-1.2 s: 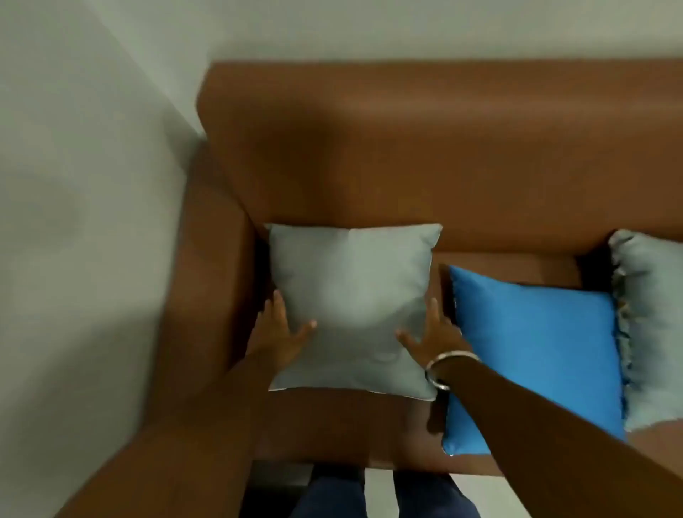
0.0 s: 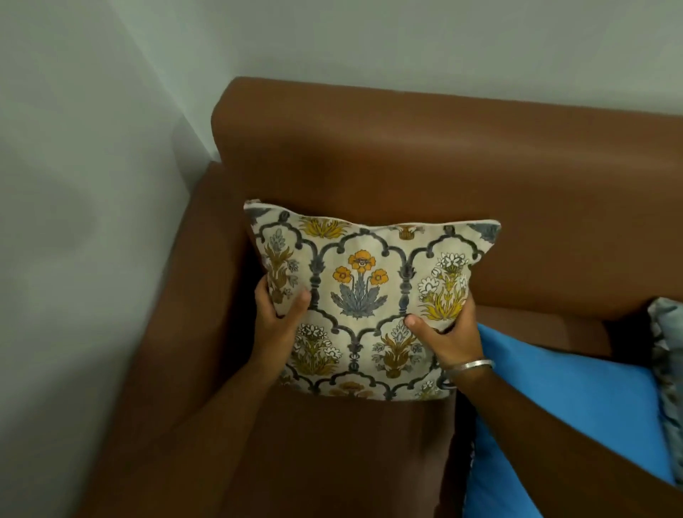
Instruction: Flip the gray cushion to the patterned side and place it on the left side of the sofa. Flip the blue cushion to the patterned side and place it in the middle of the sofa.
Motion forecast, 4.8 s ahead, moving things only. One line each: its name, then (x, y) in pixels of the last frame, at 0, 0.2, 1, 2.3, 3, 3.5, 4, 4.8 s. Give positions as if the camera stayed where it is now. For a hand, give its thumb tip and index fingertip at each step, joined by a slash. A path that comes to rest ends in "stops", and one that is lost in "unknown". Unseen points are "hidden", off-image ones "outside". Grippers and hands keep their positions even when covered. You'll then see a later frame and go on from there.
cream floral cushion with gray back: (366, 305) (365, 281) (357, 294) (317, 289) stops
blue fan-patterned cushion: (576, 422) (576, 422) (576, 422) (563, 452) (597, 331) (567, 319) (567, 311) (537, 312)
cream floral cushion with gray back: (671, 363) (671, 363) (671, 363) (671, 363) (671, 363) (671, 363) (671, 363) (660, 405)
left hand: (308, 291)/(274, 270) (317, 286)/(279, 256) (340, 337)/(327, 283) (504, 446)/(469, 428) (532, 325)/(504, 309) (531, 296)/(480, 297) (542, 349)/(563, 301) outside/(661, 409)
right hand: (405, 318)/(449, 279) (407, 302)/(450, 257) (370, 351)/(359, 312) (636, 478)/(636, 476) outside/(678, 331) outside/(670, 293) (600, 335)/(621, 286) outside

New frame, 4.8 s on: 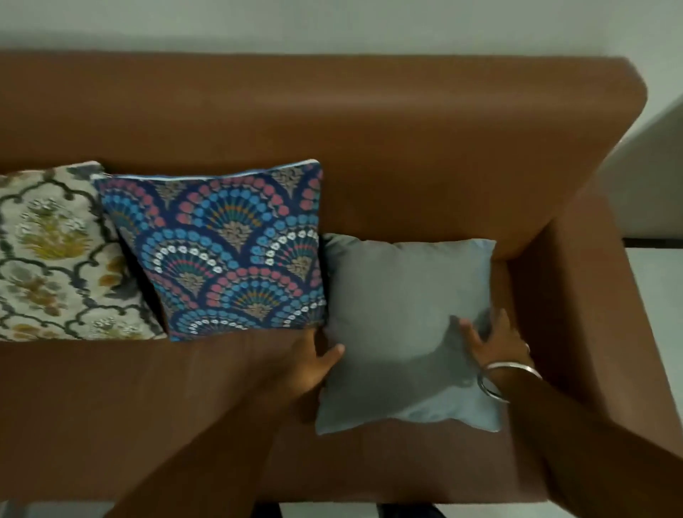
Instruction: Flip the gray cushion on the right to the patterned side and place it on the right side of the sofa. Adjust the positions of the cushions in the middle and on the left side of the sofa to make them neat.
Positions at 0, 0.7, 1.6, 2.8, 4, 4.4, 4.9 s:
blue fan-patterned cushion: (226, 254) (226, 254) (226, 254) (226, 254) (250, 251) (253, 236) (260, 238)
cream floral cushion with gray back: (409, 331) (483, 297) (468, 258) (486, 245) (344, 242) stops
left hand: (344, 344)/(328, 326) (356, 261)/(364, 285) (397, 262)/(365, 248) (416, 280)/(386, 278) (165, 273)/(167, 275) (189, 284)/(218, 289) (181, 296)/(196, 298)
right hand: (457, 318)/(496, 316) (591, 291)/(579, 282) (535, 252)/(542, 234) (557, 211)/(551, 199) (282, 238)/(300, 225) (246, 205)/(272, 179) (225, 205)/(274, 160)

